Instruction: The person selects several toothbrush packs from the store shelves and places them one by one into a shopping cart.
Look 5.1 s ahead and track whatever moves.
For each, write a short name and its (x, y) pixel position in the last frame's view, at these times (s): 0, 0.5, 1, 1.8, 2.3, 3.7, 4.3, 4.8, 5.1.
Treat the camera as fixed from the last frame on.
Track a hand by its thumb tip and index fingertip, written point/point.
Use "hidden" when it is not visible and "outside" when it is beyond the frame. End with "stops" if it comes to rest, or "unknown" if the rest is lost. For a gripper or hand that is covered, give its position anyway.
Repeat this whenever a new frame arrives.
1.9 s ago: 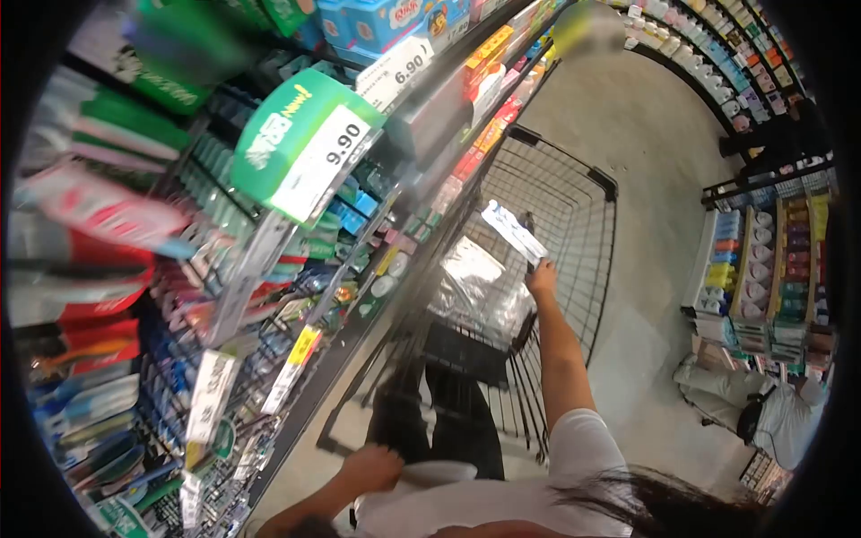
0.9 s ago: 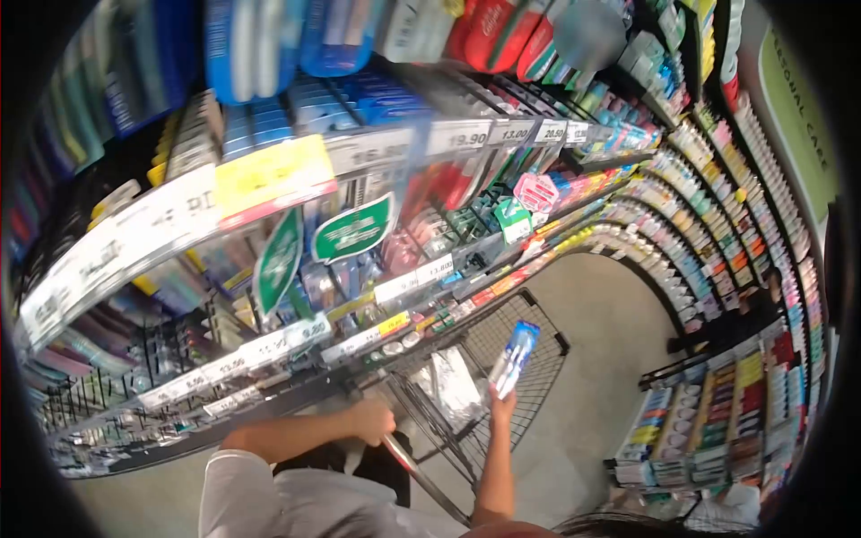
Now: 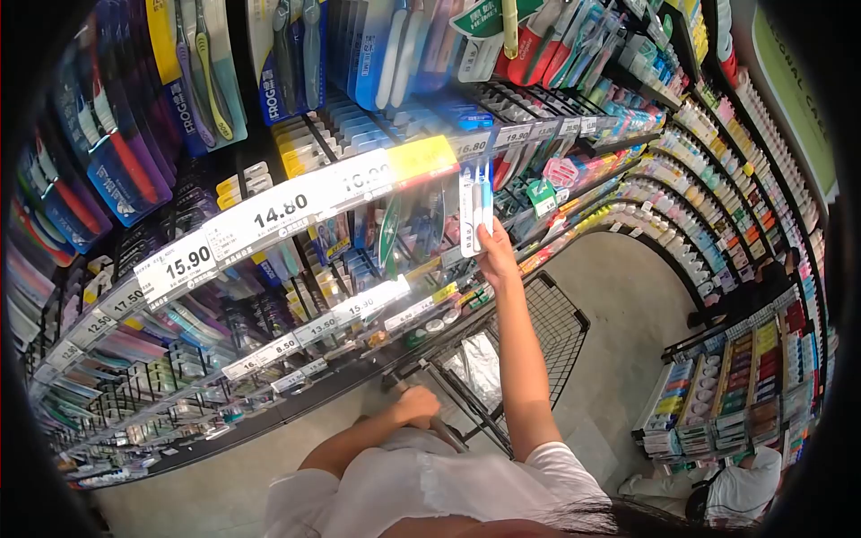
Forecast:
black wire shopping cart: (504, 360) (496, 363) (465, 413) (397, 491) (323, 534) outside outside outside outside
left hand: (422, 421)/(423, 413) (422, 428)/(422, 420) (388, 467)/(390, 457) unknown
right hand: (480, 224)/(472, 214) (468, 330)/(469, 333) (409, 473)/(421, 478) outside outside outside outside outside unknown

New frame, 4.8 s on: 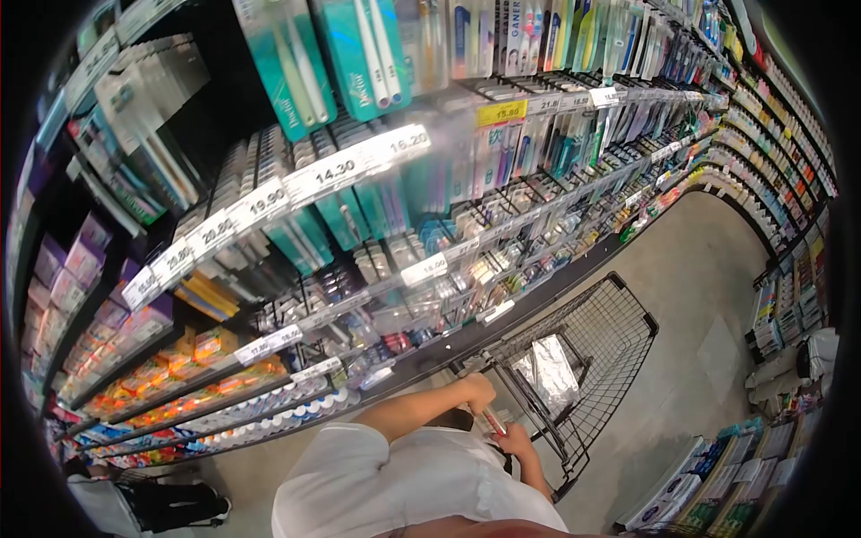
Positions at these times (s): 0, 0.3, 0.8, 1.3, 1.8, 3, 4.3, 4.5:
black wire shopping cart: (568, 370) (549, 392) (504, 412) (476, 417) (489, 409) (494, 398) (502, 389) (506, 391)
black and white toothbrush pack with dark brushes: hidden hidden hidden hidden hidden (314, 281) (289, 286) (290, 281)
left hand: (472, 409)/(473, 403) (449, 440)/(454, 430) (417, 454)/(421, 447) (386, 457)/(396, 449) (403, 454)/(414, 447) (421, 444)/(445, 435) (425, 445)/(456, 425) (424, 445)/(453, 425)
right hand: (488, 435)/(502, 435) (468, 462)/(479, 461) (429, 473)/(446, 483) (397, 476)/(414, 483) (413, 470)/(433, 475) (375, 364)/(381, 374) (268, 309)/(270, 289) (268, 307)/(272, 289)

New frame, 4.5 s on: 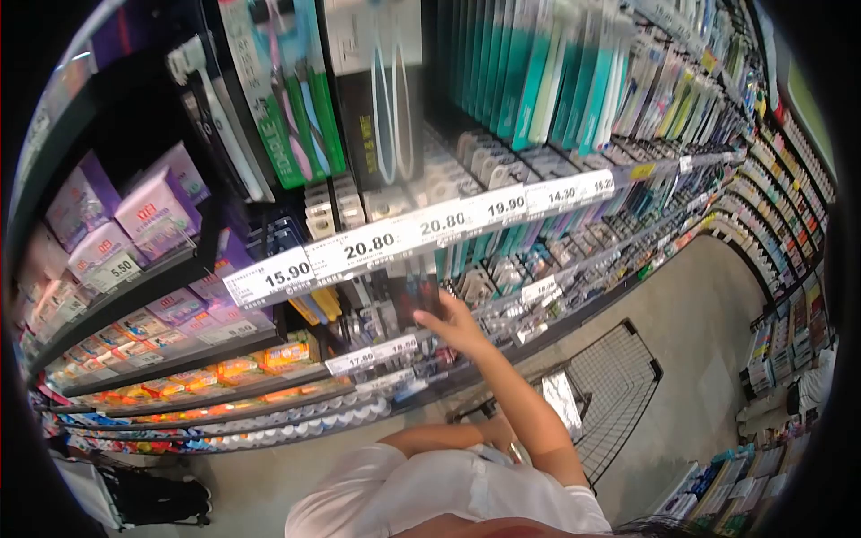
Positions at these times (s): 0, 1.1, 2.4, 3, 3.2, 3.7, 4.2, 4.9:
black wire shopping cart: (585, 401) (603, 407) (595, 405) (594, 405) (595, 403) (593, 406) (594, 413) (595, 402)
black and white toothbrush pack with dark brushes: (417, 288) (408, 279) (432, 272) (428, 281) (424, 280) (424, 284) (424, 298) (572, 427)
left hand: (507, 455)/(534, 435) (505, 448)/(516, 438) (495, 458)/(515, 439) (499, 461)/(517, 434) (498, 460)/(516, 435) (503, 463)/(519, 438) (510, 464)/(538, 437) (496, 453)/(498, 448)
right hand: (417, 315)/(415, 295) (425, 317)/(435, 297) (431, 306)/(442, 292) (428, 323)/(429, 295) (427, 317)/(429, 299) (430, 314)/(438, 294) (444, 347)/(444, 323) (571, 434)/(575, 437)

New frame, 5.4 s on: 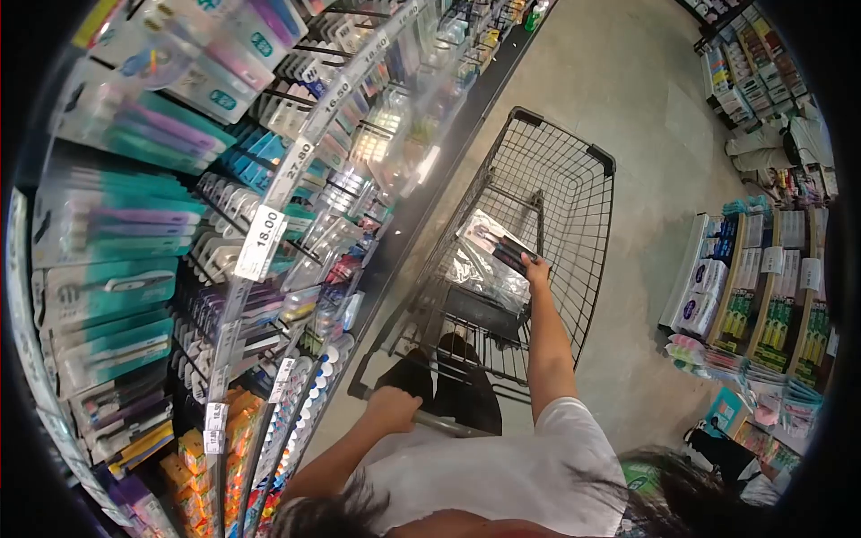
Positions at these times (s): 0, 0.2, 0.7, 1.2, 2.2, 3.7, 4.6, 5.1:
black wire shopping cart: (518, 256) (515, 249) (508, 275) (463, 326) (419, 359) (503, 271) (504, 257) (502, 264)
black and white toothbrush pack with dark brushes: (500, 243) (501, 239) (483, 250) stops
black and white toothbrush pack with a white brush: (139, 441) (139, 441) (139, 441) (139, 441) (157, 440) (474, 269) stops
left hand: (407, 421)/(409, 411) (410, 421)/(411, 409) (409, 422)/(409, 411) (411, 412)/(415, 400) (409, 422)/(412, 401) (381, 421)/(382, 411) (386, 420)/(384, 410) (364, 442)/(365, 434)
right hand: (520, 254)/(525, 254) (522, 251)/(537, 250) (506, 313)/(511, 307) (279, 354)/(282, 353) (185, 457)/(168, 438) (488, 287)/(490, 286) (499, 278)/(503, 281) (500, 273)/(508, 273)

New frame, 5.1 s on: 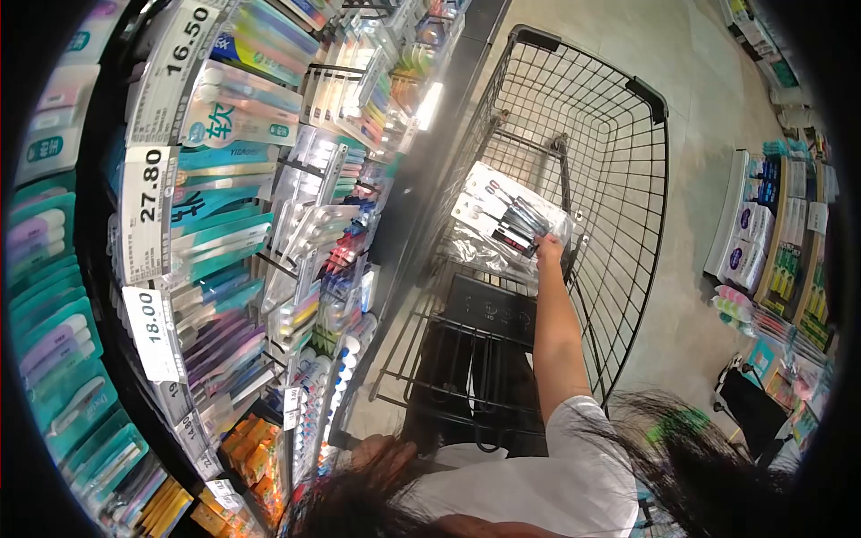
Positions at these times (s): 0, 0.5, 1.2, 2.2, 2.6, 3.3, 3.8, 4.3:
black wire shopping cart: (538, 229) (518, 282) (455, 402) (383, 469) (422, 407) (493, 290) (494, 318) (436, 409)
black and white toothbrush pack with a white brush: (499, 227) (483, 236) stops
yellow and navy toothbrush pack: (164, 508) (164, 508) (164, 508) (207, 528) (438, 418) (472, 272) (474, 255) (474, 255)
left hand: (391, 468)/(392, 457) (401, 474)/(399, 460) (419, 448)/(424, 434) (408, 500)/(409, 485) (393, 476)/(393, 467) (403, 481)/(400, 469) (401, 476)/(396, 467) (408, 471)/(398, 458)
right hand: (535, 233)/(544, 232) (517, 303)/(520, 295) (200, 533)/(181, 527) outside/(235, 534) (495, 442)/(502, 423) (501, 288)/(518, 272) (518, 334)/(527, 325) (507, 338)/(517, 324)

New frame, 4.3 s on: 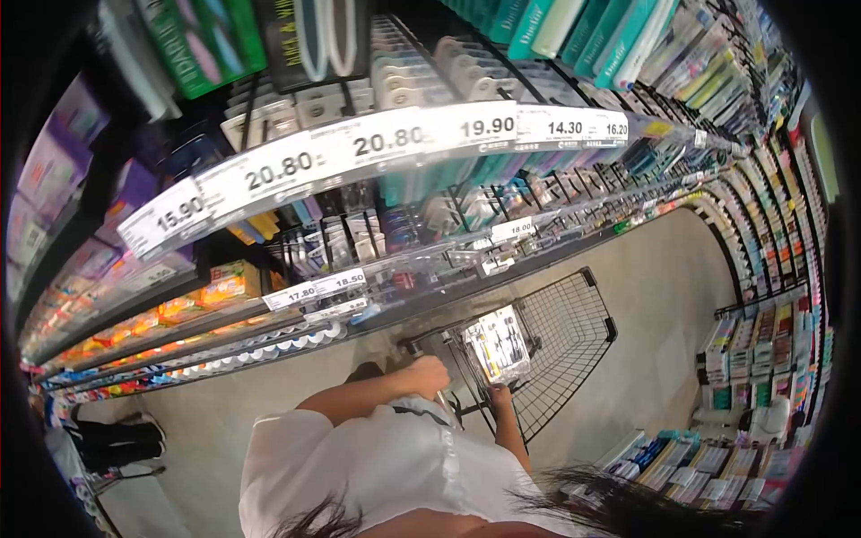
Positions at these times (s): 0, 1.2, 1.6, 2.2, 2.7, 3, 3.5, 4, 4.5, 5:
black wire shopping cart: (522, 347) (514, 348) (518, 346) (518, 346) (515, 342) (518, 338) (538, 334) (536, 329) (536, 327) (541, 319)
teal and white toothbrush pack: (401, 186) (401, 186) (401, 186) (415, 190) (446, 214) (466, 264) (548, 354) (527, 320) stops
right hand: (486, 386)/(491, 386) (473, 353)/(475, 353) (467, 322)/(472, 326) (397, 215)/(414, 201) (430, 266)/(436, 235) (466, 328)/(475, 297) (538, 376)/(543, 375) (532, 339)/(532, 339) (514, 352)/(522, 352) (496, 373)/(496, 372)

